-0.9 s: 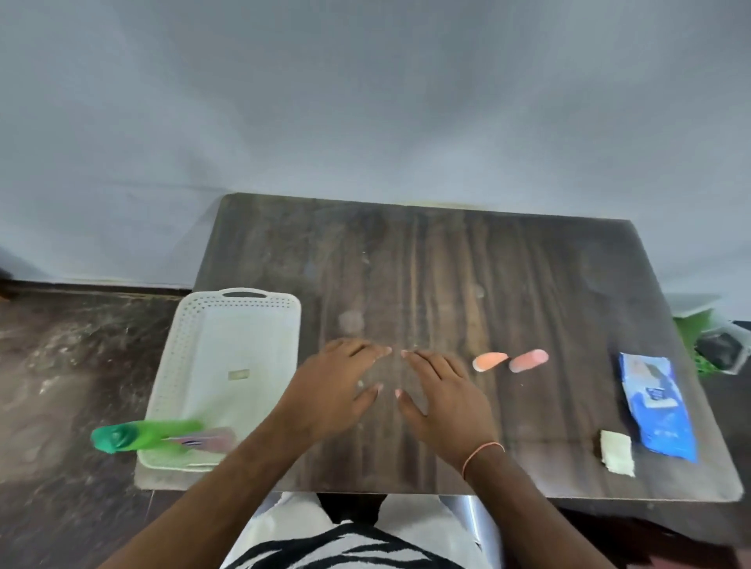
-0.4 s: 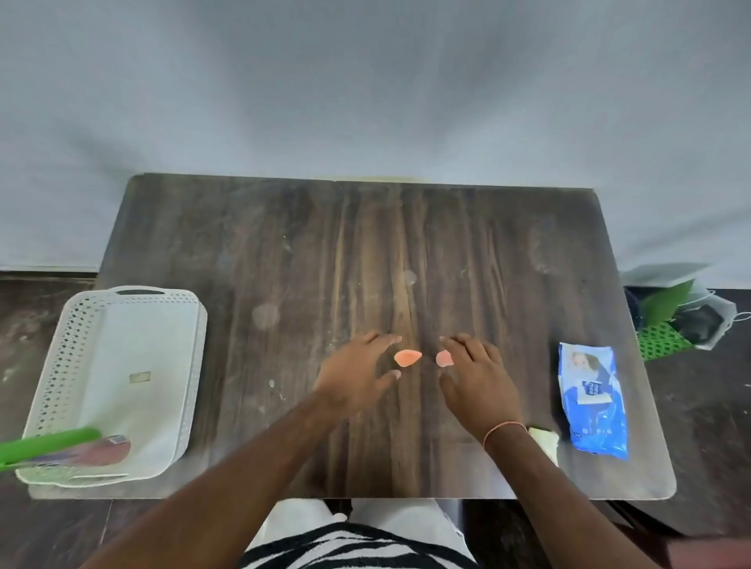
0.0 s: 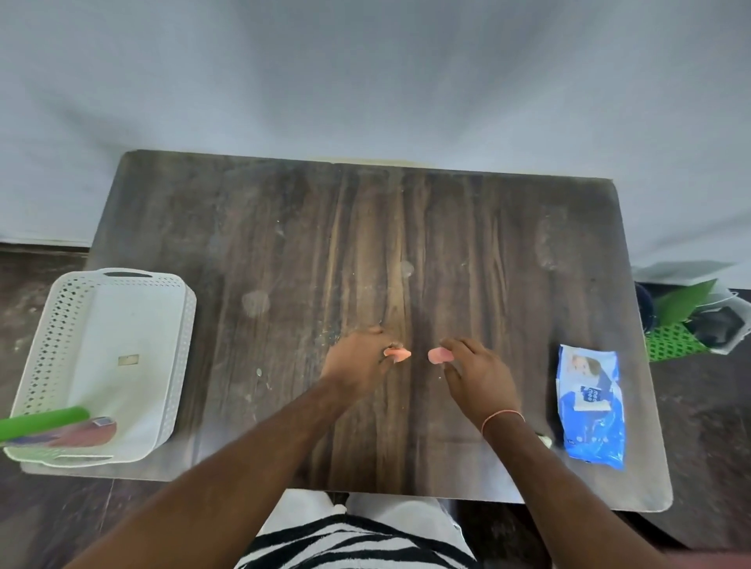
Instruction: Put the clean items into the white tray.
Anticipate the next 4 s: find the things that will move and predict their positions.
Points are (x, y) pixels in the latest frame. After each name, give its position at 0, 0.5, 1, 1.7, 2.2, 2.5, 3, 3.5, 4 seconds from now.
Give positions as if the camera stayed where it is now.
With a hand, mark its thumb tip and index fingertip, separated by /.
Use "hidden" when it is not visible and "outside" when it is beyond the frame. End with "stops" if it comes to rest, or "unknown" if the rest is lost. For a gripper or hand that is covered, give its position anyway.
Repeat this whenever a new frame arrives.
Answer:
small orange tube: (398, 354) (350, 352) (177, 386) (131, 403) (153, 405) (120, 414) (90, 443) (103, 439) (107, 436)
small pink bottle: (441, 355) (391, 355) (202, 382) (119, 397) (132, 396) (121, 403) (100, 439) (111, 444) (113, 445)
left hand: (396, 354)/(400, 348) (340, 355)/(347, 344) (149, 395)/(153, 382) (91, 415)/(96, 403) (115, 419)/(120, 402) (82, 429)/(86, 418) (65, 460)/(61, 454) (72, 447)/(78, 444) (75, 440)/(83, 438)
right hand: (452, 369)/(447, 348) (401, 363)/(397, 349) (210, 394)/(203, 372) (122, 408)/(115, 390) (139, 406)/(126, 389) (125, 411)/(114, 395) (114, 437)/(87, 437) (124, 440)/(97, 442) (124, 437)/(95, 443)

